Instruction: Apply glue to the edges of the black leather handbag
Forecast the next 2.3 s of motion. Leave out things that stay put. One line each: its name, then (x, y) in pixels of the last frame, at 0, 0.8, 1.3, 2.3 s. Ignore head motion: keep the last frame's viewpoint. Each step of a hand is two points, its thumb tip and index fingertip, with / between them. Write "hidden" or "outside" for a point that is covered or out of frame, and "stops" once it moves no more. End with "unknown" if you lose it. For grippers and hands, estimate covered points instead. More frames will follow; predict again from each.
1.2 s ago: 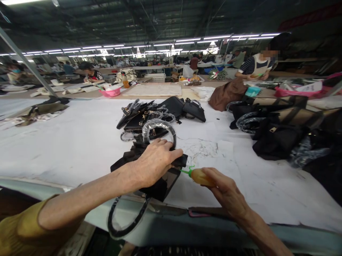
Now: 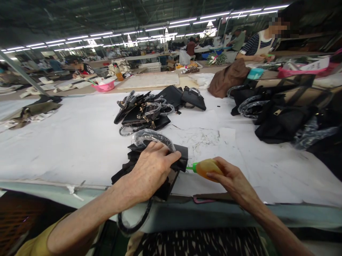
yellow glue bottle with green nozzle: (208, 169) (208, 185) (208, 194) (213, 202)
black leather handbag with plastic-wrapped handles: (152, 173) (155, 172) (158, 170) (159, 169)
right hand: (208, 171)/(209, 171) (208, 188)/(206, 184) (209, 198)/(208, 196) (212, 204)/(210, 201)

